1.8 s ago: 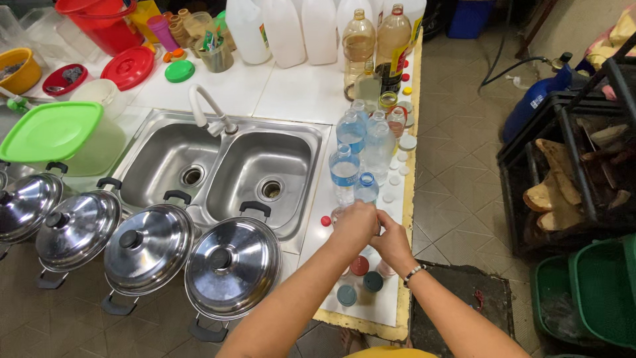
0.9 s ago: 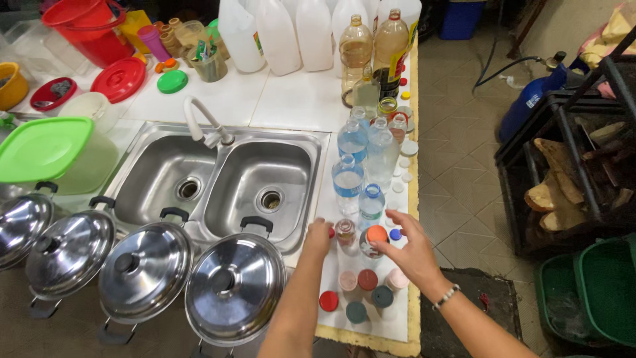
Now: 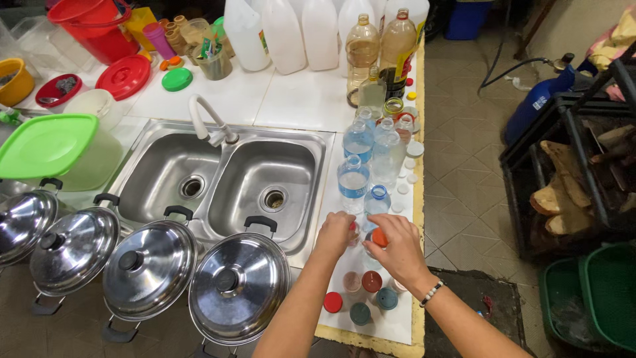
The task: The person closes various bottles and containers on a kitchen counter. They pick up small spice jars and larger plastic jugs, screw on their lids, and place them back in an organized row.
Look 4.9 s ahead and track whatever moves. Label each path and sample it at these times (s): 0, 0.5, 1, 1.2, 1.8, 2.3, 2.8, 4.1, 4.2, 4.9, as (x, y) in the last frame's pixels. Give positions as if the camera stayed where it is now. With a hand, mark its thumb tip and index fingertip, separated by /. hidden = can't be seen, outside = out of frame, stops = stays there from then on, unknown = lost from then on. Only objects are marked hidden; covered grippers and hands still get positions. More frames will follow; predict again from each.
red bottle cap: (353, 227) (316, 199) (331, 201) (338, 201) (354, 198) (351, 210) (341, 193) (359, 242) stops
small bottle with red label: (353, 236) (335, 215) (354, 216) (362, 214) (373, 210) (368, 215) (360, 204) (360, 251) stops
blue bottle cap: (401, 242) (401, 242) (401, 242) (401, 242) (401, 242) (401, 242) (401, 242) (406, 201) (397, 189) (380, 201)
left hand: (352, 235)/(354, 220) (323, 205)/(318, 187) (336, 198)/(334, 206) (342, 204)/(347, 192) (336, 189)/(333, 174) (348, 214)/(359, 198) (350, 193)/(346, 190) (349, 239)/(348, 215) (348, 220)/(350, 199) (378, 212)/(388, 195)
right hand: (365, 246)/(370, 219) (341, 235)/(348, 195) (345, 232)/(346, 192) (347, 235)/(353, 194) (358, 228)/(366, 195) (361, 230)/(356, 204) (352, 225)/(353, 199) (404, 210)/(406, 195) (397, 200)/(395, 184) (383, 218)/(388, 174)

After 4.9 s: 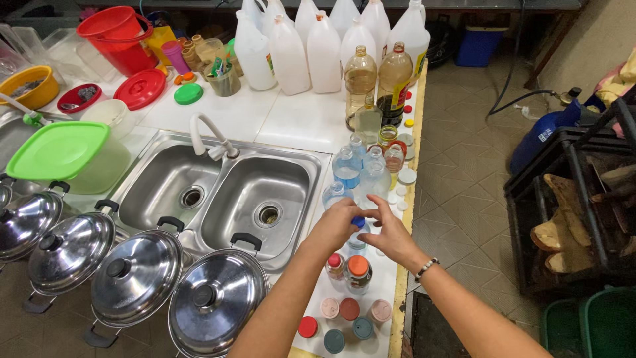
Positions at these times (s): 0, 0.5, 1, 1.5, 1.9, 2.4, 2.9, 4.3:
blue bottle cap: (358, 222) (360, 220) (361, 223) (359, 222) (347, 233) stops
white bottle cap: hidden hidden hidden hidden hidden (355, 194) (336, 187) hidden
left hand: (356, 231)/(366, 216) (361, 231)/(353, 222) (361, 230)/(356, 220) (358, 234)/(358, 219) (355, 248)/(354, 231) (336, 201)/(334, 195) (329, 191)/(339, 179) (343, 192)/(332, 182)
right hand: (360, 238)/(368, 196) (353, 240)/(362, 208) (354, 240)/(363, 209) (369, 240)/(374, 210) (391, 264)/(380, 256) (355, 205)/(359, 185) (336, 197)/(338, 156) (333, 207)/(345, 170)

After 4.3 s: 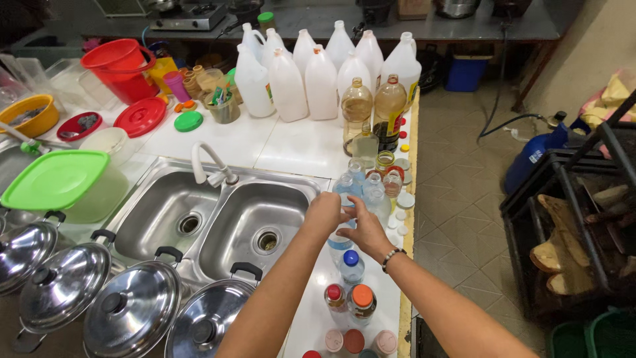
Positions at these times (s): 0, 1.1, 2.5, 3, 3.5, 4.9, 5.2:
white bottle cap: (394, 240) (394, 240) hidden hidden hidden hidden (353, 166)
left hand: (347, 218)/(336, 209) (380, 192)/(378, 183) (377, 201)/(382, 188) (375, 201)/(379, 186) (381, 201)/(376, 189) (376, 205)/(377, 190) (343, 169)/(343, 162)
right hand: (338, 234)/(349, 196) (400, 269)/(384, 260) (373, 215)/(382, 187) (372, 215)/(384, 188) (374, 216)/(383, 188) (383, 188)/(385, 174) (354, 174)/(347, 147)

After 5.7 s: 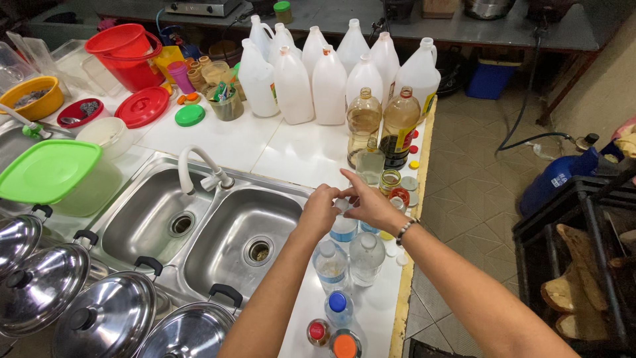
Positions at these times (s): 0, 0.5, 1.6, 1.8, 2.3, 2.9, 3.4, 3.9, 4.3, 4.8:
white bottle cap: (401, 260) (401, 260) (401, 260) (401, 260) (395, 223) (387, 176) (384, 188) (382, 199) (381, 207) hidden
left hand: (338, 211)/(342, 197) (348, 212)/(339, 200) (337, 210)/(348, 199) (334, 208)/(345, 184) (367, 184)/(368, 165) (374, 194)/(378, 184) (373, 197)/(382, 193) (372, 208)/(379, 197) (372, 207)/(375, 197) (371, 212)/(370, 201)
right hand: (345, 217)/(342, 170) (344, 223)/(351, 179) (349, 215)/(354, 173) (396, 201)/(399, 195) (406, 269)/(402, 262) (385, 206)/(381, 169) (380, 210)/(379, 168) (374, 217)/(396, 176) (372, 219)/(392, 181) (372, 221)/(390, 184)

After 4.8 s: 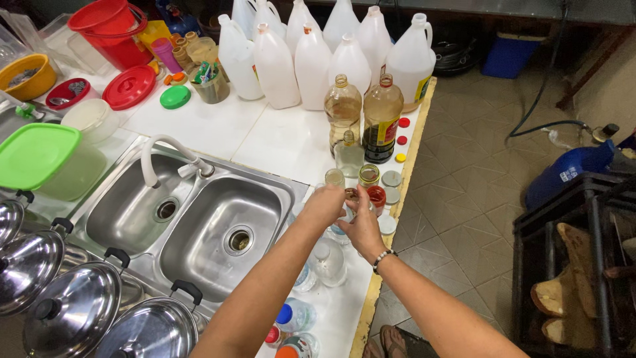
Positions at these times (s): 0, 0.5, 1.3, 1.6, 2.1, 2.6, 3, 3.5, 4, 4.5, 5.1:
white bottle cap: hidden hidden hidden hidden (373, 258) (325, 187) (327, 188) (329, 190) (326, 191) hidden hidden
left hand: (339, 214)/(338, 201) (342, 210)/(349, 204) (347, 208)/(351, 195) (339, 192)/(327, 187) (313, 176)/(311, 172) (317, 189)/(321, 178) (321, 197)/(323, 184) (326, 195)/(337, 180) (322, 199)/(324, 178) (327, 193)/(331, 187) (330, 179)/(333, 156)
right hand: (337, 224)/(359, 186) (338, 225)/(357, 183) (366, 242)/(363, 231) (376, 264)/(362, 252) (364, 255)/(361, 244) (327, 195)/(322, 165) (327, 197)/(320, 159) (335, 202)/(324, 163) (333, 203)/(324, 164) (332, 202)/(324, 166) (392, 191)/(391, 191)

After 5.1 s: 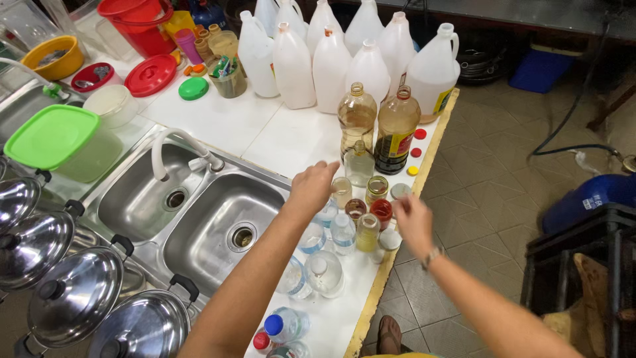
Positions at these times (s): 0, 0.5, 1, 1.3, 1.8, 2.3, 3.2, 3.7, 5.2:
white bottle cap: (377, 256) (381, 249) (387, 242) (371, 217) (371, 225) hidden hidden hidden hidden
white jar lid: (390, 239) (390, 239) (390, 239) (390, 239) hidden hidden hidden (388, 240) (389, 212)
left hand: (332, 190)/(338, 166) (347, 192)/(350, 182) (346, 195)/(351, 187) (358, 209)/(364, 203) (369, 223)/(381, 217) (369, 226)/(367, 217) (365, 222)/(371, 218) (364, 234)/(365, 225) (384, 210)/(392, 203)
right hand: (396, 207)/(396, 206) (383, 272)/(378, 269) (383, 254)/(388, 237) (371, 226)/(377, 191) (367, 236)/(380, 197) (360, 236)/(366, 216) (360, 237)/(367, 217) (385, 257)/(391, 234) (388, 231)/(392, 203)

